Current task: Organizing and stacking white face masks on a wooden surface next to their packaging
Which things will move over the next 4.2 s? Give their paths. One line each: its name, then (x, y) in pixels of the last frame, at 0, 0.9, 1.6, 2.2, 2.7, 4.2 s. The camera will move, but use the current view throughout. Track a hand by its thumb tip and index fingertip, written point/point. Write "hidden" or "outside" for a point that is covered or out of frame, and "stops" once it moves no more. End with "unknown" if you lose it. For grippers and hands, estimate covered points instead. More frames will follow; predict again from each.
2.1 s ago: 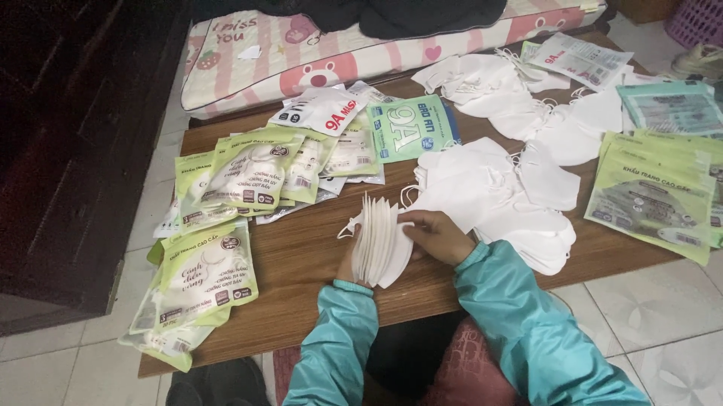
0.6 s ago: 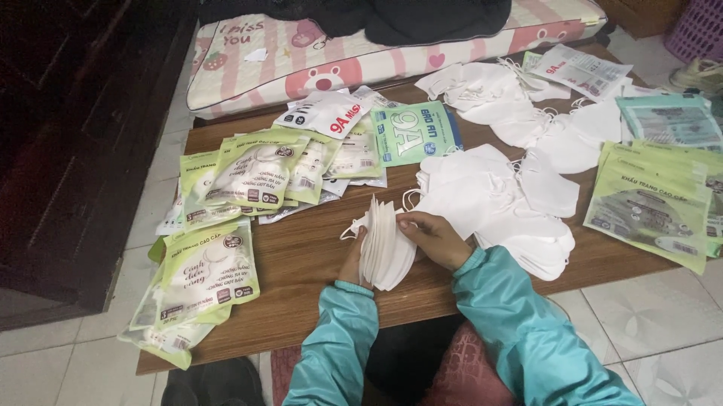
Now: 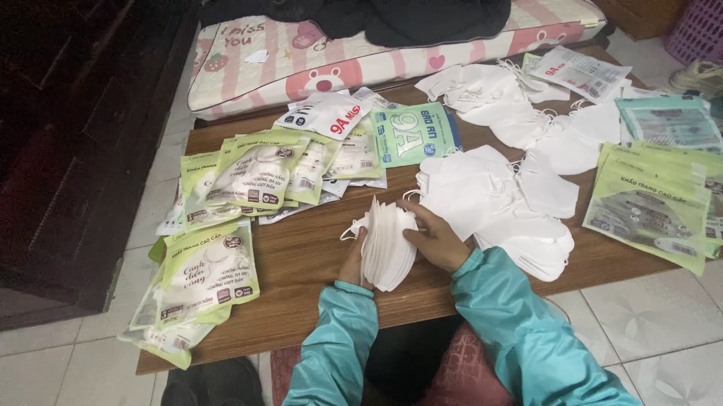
stack of white face masks: (386, 245) (387, 245) (390, 246) (389, 247) (389, 246) (447, 188)
left hand: (364, 226)/(375, 225) (367, 230)/(375, 228) (369, 230)/(375, 229) (370, 230)/(376, 229) (369, 230)/(375, 229) (394, 253)/(392, 238)
right hand: (406, 229)/(399, 205) (397, 229)/(394, 214) (397, 230)/(396, 218) (391, 241)/(392, 216) (396, 239)/(391, 216) (464, 193)/(492, 186)

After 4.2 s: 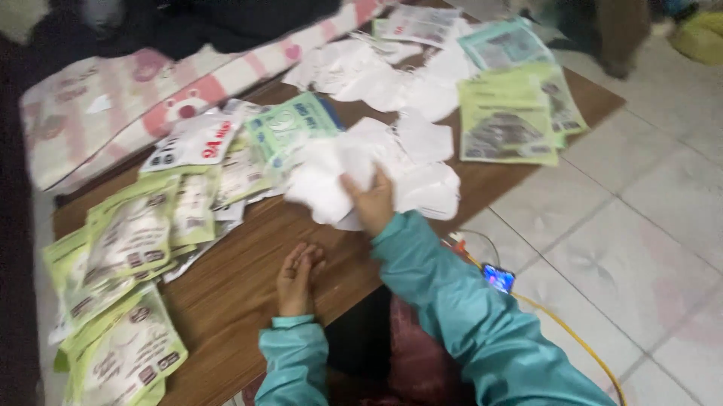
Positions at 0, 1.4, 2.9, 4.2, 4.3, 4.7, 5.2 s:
stack of white face masks: (324, 180) (278, 264) (279, 293) stops
left hand: (307, 259)/(301, 244) (293, 289)/(268, 282) (266, 291)/(271, 279) stops
right hand: (339, 179)/(366, 162) (313, 275)/(303, 243) (297, 266)/(288, 244) (291, 278)/(287, 259) (292, 279)/(287, 259) (298, 278)/(290, 254) (292, 267)/(282, 252)

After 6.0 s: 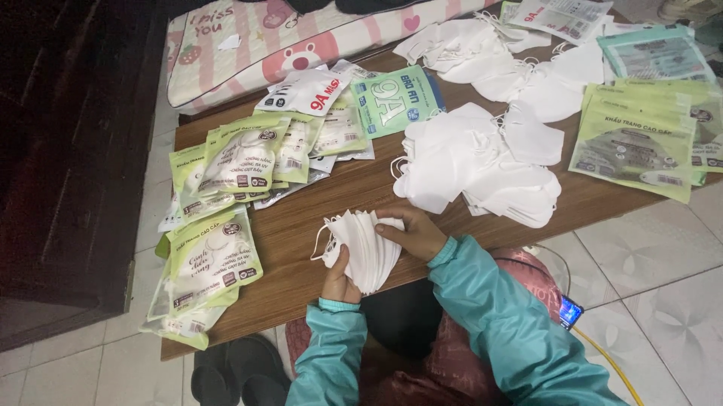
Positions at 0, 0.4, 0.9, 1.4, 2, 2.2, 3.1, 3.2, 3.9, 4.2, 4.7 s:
stack of white face masks: (365, 248) (364, 248) (364, 249) (362, 249) (363, 249) (364, 248) (364, 249) (364, 249) (366, 249) (351, 239) (355, 239)
left hand: (343, 245)/(352, 233) (342, 245)/(352, 235) (341, 244)/(353, 234) (340, 245)/(353, 236) (340, 245)/(353, 236) (340, 244)/(352, 235) (346, 246)/(353, 237) (346, 247)/(353, 237) (349, 247)/(352, 237) (350, 253)/(331, 236) (366, 262)/(337, 241)
right hand: (381, 227)/(374, 211) (381, 231)/(371, 212) (377, 248)/(372, 218) (379, 257)/(373, 219) (376, 232)/(370, 204) (376, 230)/(373, 201) (374, 234)/(368, 211) (373, 235)/(368, 211) (374, 236)/(377, 195) (380, 243)/(380, 197) (392, 243)/(384, 225)

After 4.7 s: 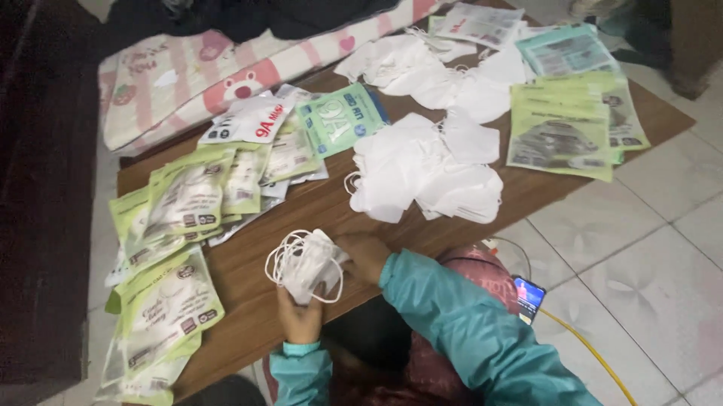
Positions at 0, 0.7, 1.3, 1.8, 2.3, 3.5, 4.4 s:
stack of white face masks: (308, 265) (299, 265) (220, 288) (319, 252) (384, 201) (340, 243) (332, 273)
light green mask pouch: (559, 134) (561, 129) (313, 286) (304, 278) (301, 280) (276, 282) (279, 270)
left hand: (323, 287)/(291, 270) (312, 283)/(287, 273) (246, 301)/(211, 301) (332, 283)/(294, 261) (316, 302)/(303, 276) (321, 276)/(314, 268) (323, 271)/(316, 257)
right hand: (347, 263)/(337, 246) (551, 179)/(549, 162) (297, 272)/(288, 244) (335, 243)/(347, 204) (396, 199)/(419, 170) (348, 235)/(352, 214) (329, 269)/(332, 258)

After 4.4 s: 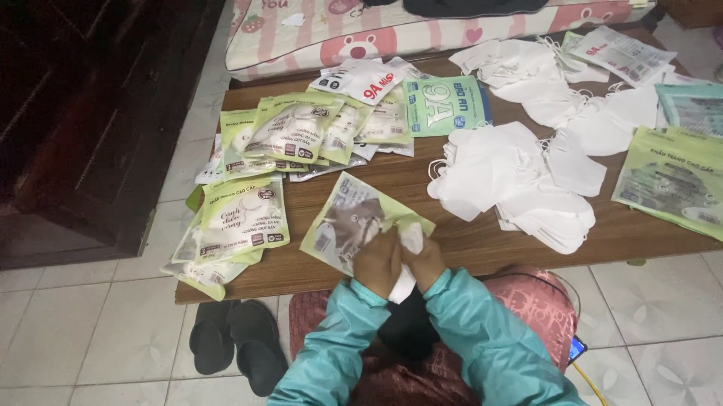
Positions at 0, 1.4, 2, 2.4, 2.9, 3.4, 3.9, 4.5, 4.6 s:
stack of white face masks: (398, 250) (372, 255) hidden hidden hidden hidden hidden hidden hidden
light green mask pouch: (361, 228) (376, 253) (338, 67) stops
white face mask: hidden hidden (504, 151) (513, 158) (561, 128) (569, 161) stops
white face mask: hidden (462, 189) (462, 189) (462, 189) (462, 189) (469, 184) (432, 237) (428, 233) (426, 230)
small bunch of white face masks: hidden hidden hidden hidden hidden (492, 156) (492, 156) (477, 167) (478, 158)
left hand: (397, 244)/(395, 229) (361, 264)/(352, 263) (405, 197)/(396, 188) (411, 211)/(412, 206) (404, 211)/(407, 206) (402, 210)/(404, 205) (411, 216)/(413, 214) (406, 211)/(411, 209) (404, 210)/(409, 208)
right hand: (397, 245)/(402, 236) (416, 229)/(413, 230) (493, 171)/(497, 164) (480, 196)/(490, 181) (557, 152)/(590, 163) (486, 182)/(492, 174) (446, 204)/(447, 199) (481, 182)/(479, 176) (491, 167)/(489, 161)

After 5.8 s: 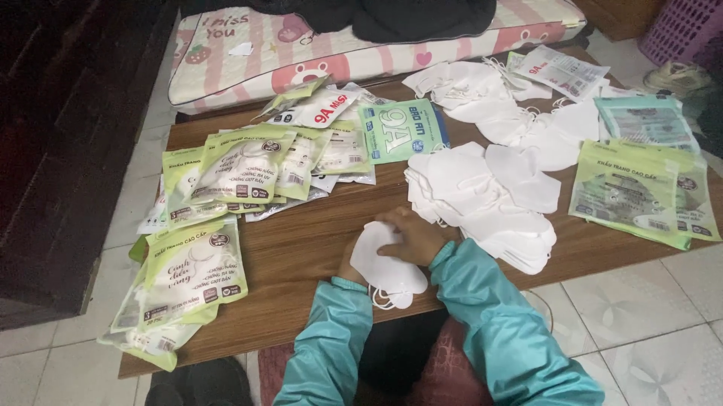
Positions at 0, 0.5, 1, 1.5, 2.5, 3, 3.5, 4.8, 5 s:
white face mask: (386, 264) (393, 258) (392, 259) (393, 258) (395, 258) (393, 260) (391, 261) (371, 267) (371, 267)
white face mask: hidden hidden (437, 184) (434, 186) (431, 186) (417, 209) stops
left hand: (364, 230)/(368, 224) (363, 230)/(368, 225) (375, 237)/(362, 218) (374, 237)/(377, 229) (374, 239)/(378, 229) (374, 238)/(377, 230) (370, 239)/(372, 230) (351, 247)/(347, 233) (350, 246)/(347, 234)
right hand: (381, 251)/(376, 221) (403, 227)/(407, 219) (405, 217)/(407, 215) (440, 197)/(438, 189) (425, 200)/(428, 200) (428, 211)/(442, 179) (429, 194)/(426, 189) (430, 237)/(428, 216) (424, 234)/(424, 221)

